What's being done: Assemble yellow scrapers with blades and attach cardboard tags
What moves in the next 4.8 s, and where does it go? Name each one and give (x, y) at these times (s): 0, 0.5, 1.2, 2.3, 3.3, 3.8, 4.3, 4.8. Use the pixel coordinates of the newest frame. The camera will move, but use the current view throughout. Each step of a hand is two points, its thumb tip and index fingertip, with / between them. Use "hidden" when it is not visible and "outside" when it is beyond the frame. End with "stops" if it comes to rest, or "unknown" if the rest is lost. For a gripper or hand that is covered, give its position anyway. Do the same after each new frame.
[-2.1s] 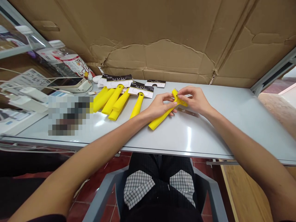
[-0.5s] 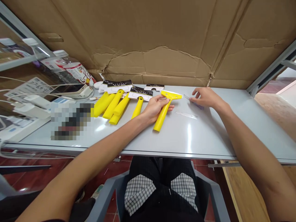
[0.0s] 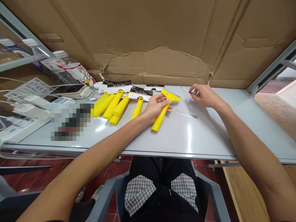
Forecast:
small purple-handled screwdriver: (192, 93) (187, 97) (186, 97) (182, 93) stops
right hand: (192, 97)/(189, 95) (184, 97)/(180, 98) (184, 98)/(179, 98) (184, 95)/(180, 92) (185, 96)/(181, 96) (183, 94)/(183, 94) (183, 96)/(183, 94) (183, 94)/(185, 95)

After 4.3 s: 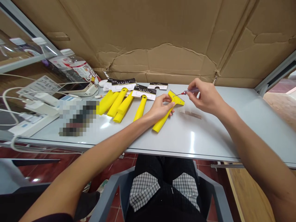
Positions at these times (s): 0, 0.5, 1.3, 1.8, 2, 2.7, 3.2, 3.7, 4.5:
right hand: (188, 95)/(187, 93) (187, 93)/(190, 93) (186, 94)/(190, 96) (192, 98)/(190, 95) (188, 96)/(186, 96) (188, 91)/(188, 92) (187, 94)/(184, 87) stops

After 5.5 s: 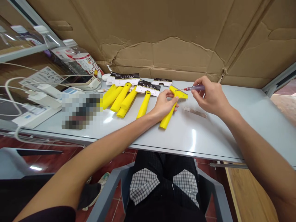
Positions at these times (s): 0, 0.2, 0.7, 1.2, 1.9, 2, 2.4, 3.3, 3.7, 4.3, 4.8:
right hand: (192, 93)/(194, 88) (191, 91)/(195, 91) (191, 91)/(194, 88) (191, 91)/(194, 88) (190, 91)/(194, 88) (191, 88)/(196, 91) (192, 88)/(195, 87) (193, 87)/(194, 82) (191, 89)/(194, 88) (192, 88)/(193, 84) (193, 90)/(193, 86)

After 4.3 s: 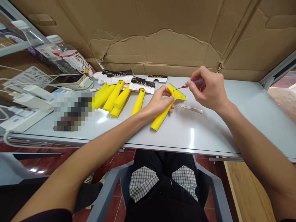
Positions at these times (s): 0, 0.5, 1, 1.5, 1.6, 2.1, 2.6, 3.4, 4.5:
right hand: (186, 83)/(187, 79) (187, 85)/(187, 81) (185, 86)/(186, 80) (187, 87)/(186, 79) (186, 86)/(187, 80) (186, 87)/(187, 81) (185, 86)/(187, 76) (186, 87)/(186, 79) (188, 88)/(189, 86)

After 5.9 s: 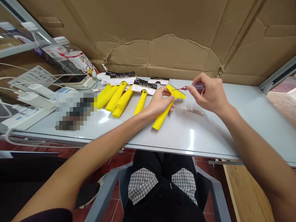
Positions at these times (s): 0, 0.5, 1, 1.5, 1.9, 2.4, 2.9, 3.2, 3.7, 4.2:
yellow scraper: (166, 109) (167, 108) (167, 108) (167, 108) (166, 108) (166, 108) (166, 108) (166, 108) (166, 107) (162, 101)
small purple-handled screwdriver: (189, 88) (189, 87) (190, 87) (190, 86) (190, 86) (189, 87) (189, 88) (190, 88) (190, 97) (201, 95)
left hand: (174, 97)/(172, 94) (174, 97)/(172, 94) (175, 98)/(173, 95) (175, 97)/(172, 94) (174, 98)/(172, 94) (174, 97)/(172, 94) (174, 98)/(172, 95) (175, 97)/(172, 94) (175, 97)/(172, 94) (168, 89)/(166, 86)
right hand: (186, 88)/(192, 87) (188, 88)/(192, 86) (187, 87)/(195, 89) (188, 88)/(191, 86) (188, 88)/(192, 87) (189, 86)/(190, 87) (187, 89)/(189, 89) (188, 91)/(188, 89) (189, 100)/(184, 97) (201, 99)/(200, 99)

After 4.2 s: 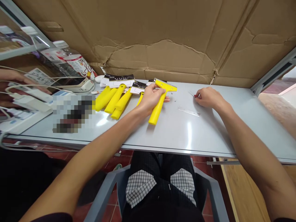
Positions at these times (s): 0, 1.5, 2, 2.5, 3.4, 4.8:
yellow scraper: (160, 103) (168, 105) (168, 106) (165, 99) (152, 83) (164, 88)
black and white cardboard tag: (152, 82) (152, 82) (160, 83) (163, 85) (178, 94) (174, 97)
left hand: (165, 91)/(164, 88) (169, 95)/(165, 92) (168, 96)/(162, 92) (165, 88)/(158, 86) (146, 75)/(140, 76) (158, 83)/(153, 76)
right hand: (198, 100)/(197, 100) (174, 87)/(175, 89) (167, 86)/(168, 84) unknown

